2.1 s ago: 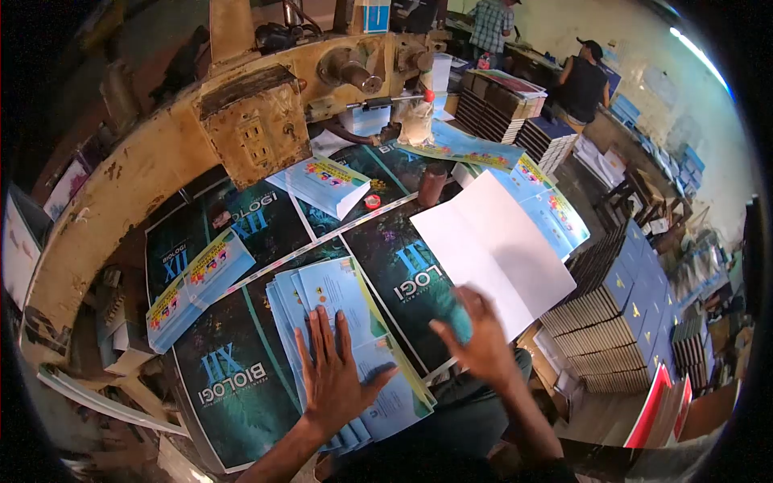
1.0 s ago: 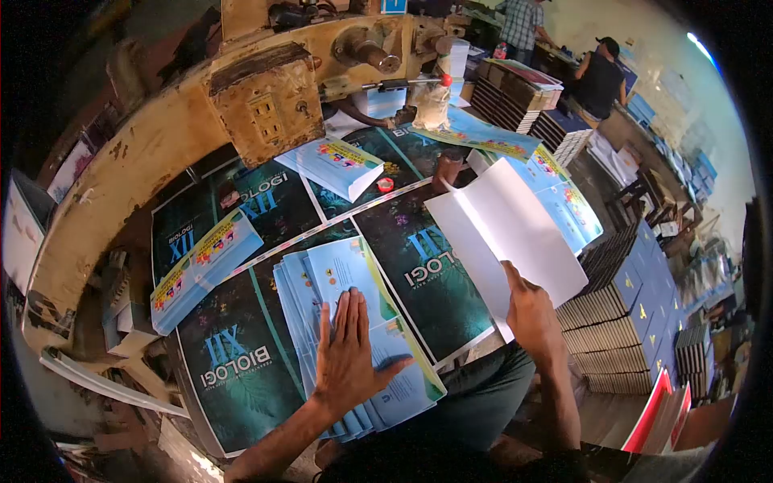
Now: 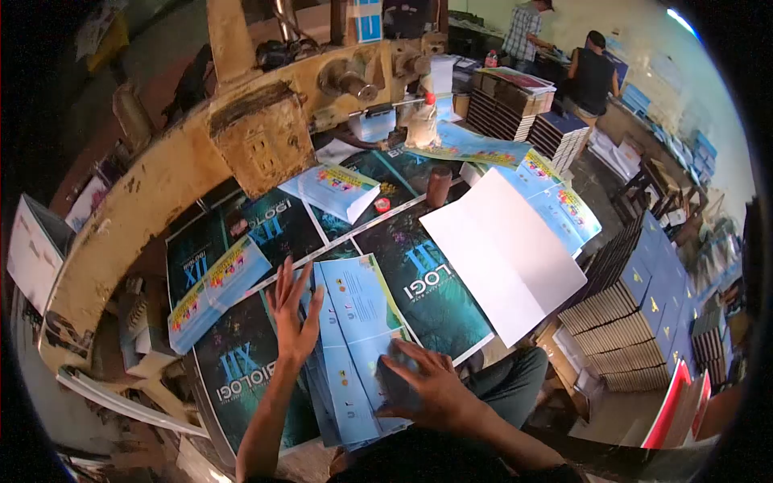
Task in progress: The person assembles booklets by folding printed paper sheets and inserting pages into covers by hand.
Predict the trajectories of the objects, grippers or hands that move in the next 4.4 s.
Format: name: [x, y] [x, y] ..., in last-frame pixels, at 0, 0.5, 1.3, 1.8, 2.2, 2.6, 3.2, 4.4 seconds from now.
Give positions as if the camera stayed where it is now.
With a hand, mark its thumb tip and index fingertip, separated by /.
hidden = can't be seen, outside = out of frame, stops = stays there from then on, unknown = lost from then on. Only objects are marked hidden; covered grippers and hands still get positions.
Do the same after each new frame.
stack of folded blue covers: [353, 348] [365, 340] [344, 347] [343, 331] [360, 340] stops
blue and white cover sheet: [502, 254] [502, 254] [502, 254] [502, 254] [502, 254] [502, 254] [466, 262] hidden
left hand: [324, 298]/[301, 268] [380, 347]/[311, 312] [346, 332]/[320, 320] [335, 325]/[285, 303] [340, 297]/[313, 267] [382, 346]/[349, 310] [389, 355]/[361, 309] [392, 344]/[352, 300]
right hand: [389, 411]/[390, 352] [401, 394]/[402, 342] [370, 407]/[368, 343] [350, 375]/[352, 335] [342, 389]/[362, 340] [382, 396]/[382, 355] [482, 311]/[473, 269] [412, 344]/[415, 341]

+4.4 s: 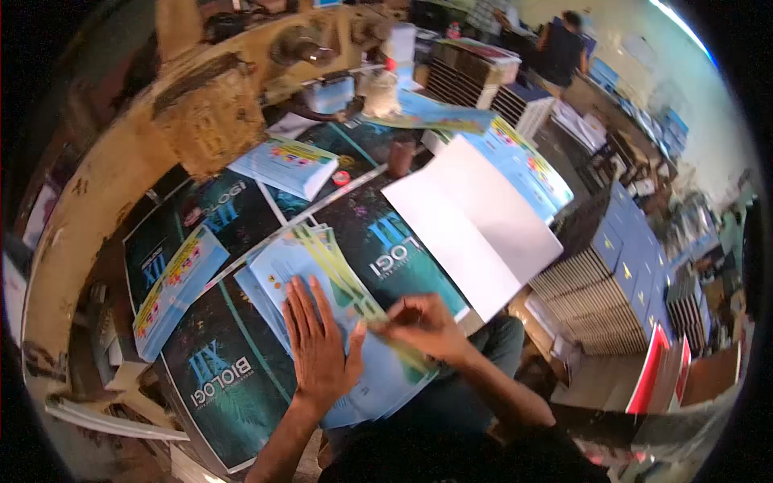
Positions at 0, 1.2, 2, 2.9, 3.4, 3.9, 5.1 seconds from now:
blue and white cover sheet: hidden hidden hidden [468, 228] [447, 231] [334, 319] hidden
blue and white cover sheet: hidden hidden hidden hidden [494, 204] [429, 255] hidden
left hand: [364, 327]/[316, 284] [331, 315]/[304, 279] [341, 331]/[311, 298] [374, 343]/[324, 300] [377, 346]/[357, 308] [375, 347]/[354, 308] [378, 338]/[322, 287]
right hand: [385, 325]/[388, 322] [357, 339]/[358, 283] [386, 332]/[406, 269] [397, 327]/[402, 289] [482, 292]/[475, 256] [444, 325]/[445, 321] [447, 332]/[442, 321]

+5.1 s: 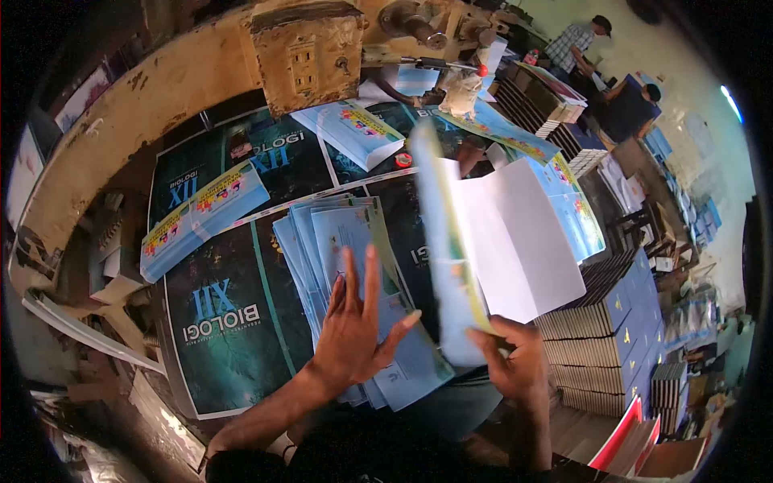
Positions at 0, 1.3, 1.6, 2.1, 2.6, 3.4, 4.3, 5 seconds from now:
blue and white cover sheet: hidden hidden hidden hidden hidden hidden [406, 282] [354, 301]
left hand: [408, 322]/[369, 257] [372, 243]/[348, 206] [366, 230]/[344, 194] [349, 270]/[340, 225] [391, 332]/[350, 273] [404, 341]/[370, 279] [402, 314]/[364, 249] [352, 264]/[328, 220]
right hand: [477, 335]/[474, 324] [362, 395]/[377, 331] [388, 400]/[385, 336] [368, 410]/[357, 330] [467, 291]/[507, 254] [486, 307]/[491, 278] [445, 303]/[443, 274] [357, 384]/[376, 313]

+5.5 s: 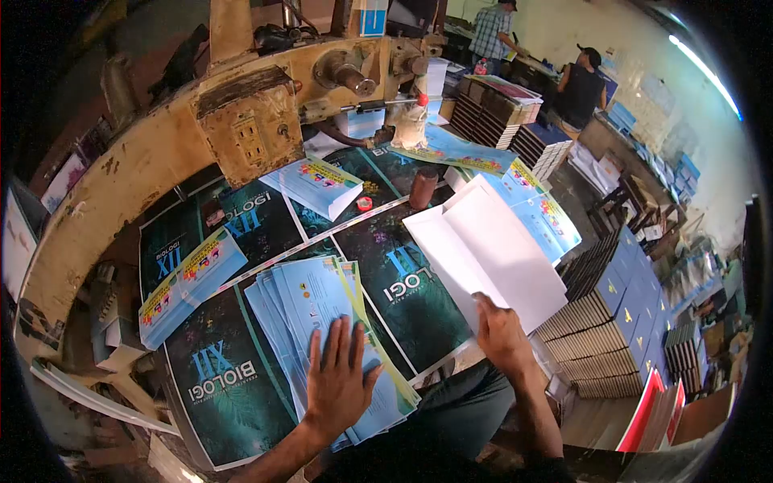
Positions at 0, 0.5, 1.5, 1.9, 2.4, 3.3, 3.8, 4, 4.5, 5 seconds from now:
stack of folded blue covers: [329, 348] [329, 348] [329, 348] [329, 348] [329, 348] [329, 348] [329, 348] [329, 348] [341, 339] [330, 351]
blue and white cover sheet: [483, 256] [345, 342] hidden hidden hidden hidden hidden hidden hidden hidden
blue and white cover sheet: hidden hidden [483, 253] [469, 266] [345, 341] hidden hidden hidden hidden hidden
blue and white cover sheet: hidden hidden hidden hidden hidden [492, 262] [469, 248] [389, 300] [356, 335] hidden
left hand: [381, 369]/[354, 328] [373, 362]/[335, 318] [384, 368]/[339, 321] [392, 369]/[347, 312] [389, 371]/[337, 316] [371, 362]/[341, 315] [377, 356]/[342, 310] [379, 328]/[322, 271] [343, 311]/[320, 274] [316, 291]/[296, 257]
right hand: [478, 317]/[480, 291] [403, 339]/[421, 301] [449, 309]/[482, 267] [483, 316]/[471, 280] [439, 316]/[462, 277] [417, 334]/[439, 291] [486, 338]/[474, 285] [437, 339]/[427, 313] [357, 424]/[364, 363] [363, 448]/[341, 381]

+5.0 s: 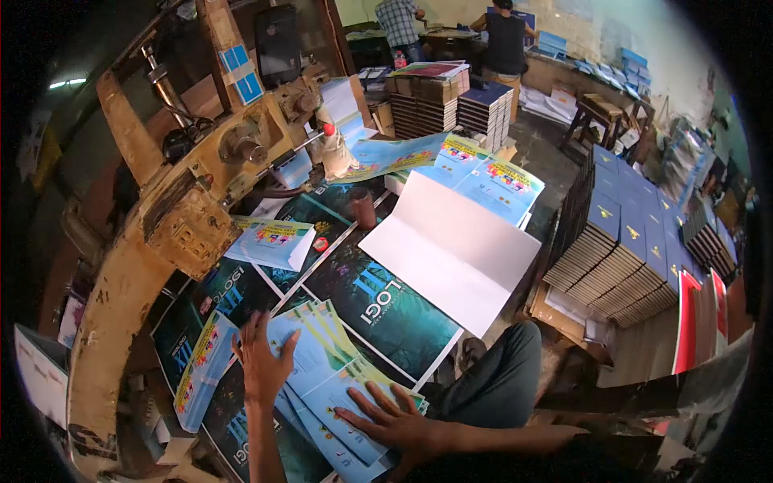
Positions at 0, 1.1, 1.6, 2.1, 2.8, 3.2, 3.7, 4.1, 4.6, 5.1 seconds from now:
blue and white cover sheet: [449, 251] [449, 251] [449, 251] [449, 251] [449, 251] [443, 243] [434, 263] [327, 352] hidden hidden
blue and white cover sheet: hidden hidden hidden hidden hidden hidden hidden [442, 269] [442, 262] [346, 374]
left hand: [299, 339]/[273, 316] [333, 379]/[310, 353] [362, 371]/[325, 348] [362, 372]/[325, 348] [361, 371]/[325, 348] [362, 372]/[325, 349] [366, 377]/[336, 350] [354, 372]/[298, 338] [376, 389]/[323, 357] [356, 383]/[311, 350]
right hand: [391, 463]/[341, 410] [373, 426]/[367, 352] outside/[431, 463] outside outside [434, 331]/[438, 269] [462, 340]/[435, 295] [395, 391]/[386, 352] [478, 332]/[457, 296] [394, 392]/[384, 364]

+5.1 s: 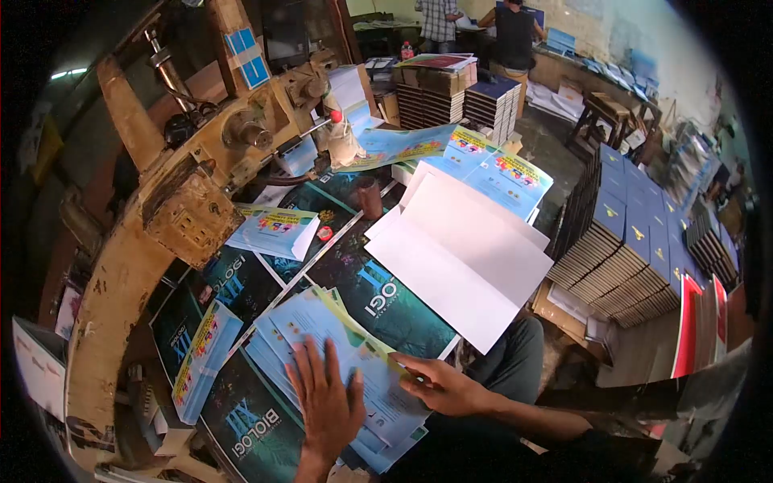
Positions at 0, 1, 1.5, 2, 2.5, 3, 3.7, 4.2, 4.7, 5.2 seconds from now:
stack of folded blue covers: [332, 380] [332, 380] [332, 380] [332, 380] [332, 380] [332, 380] [332, 380] [345, 373] [344, 371] [356, 376]
blue and white cover sheet: hidden [454, 261] [436, 267] [357, 361] hidden hidden hidden hidden hidden hidden
blue and white cover sheet: hidden hidden hidden [454, 260] [369, 331] [348, 360] hidden hidden hidden hidden
blue and white cover sheet: hidden hidden hidden hidden [454, 246] [454, 246] [354, 355] [355, 362] hidden hidden
left hand: [360, 378]/[313, 343] [370, 376]/[319, 341] [387, 385]/[337, 347] [383, 379]/[334, 345] [383, 373]/[304, 327] [372, 365]/[326, 334] [361, 360]/[319, 332] [301, 332]/[279, 310] [329, 348]/[283, 322] [326, 312]/[301, 284]
right hand: [398, 387]/[388, 358] [411, 378]/[401, 344] [488, 336]/[449, 300] [442, 355]/[432, 306] [451, 360]/[429, 335] [416, 371]/[421, 362] [407, 379]/[407, 345] [392, 432]/[377, 374] [380, 419]/[367, 351] [354, 449]/[360, 353]

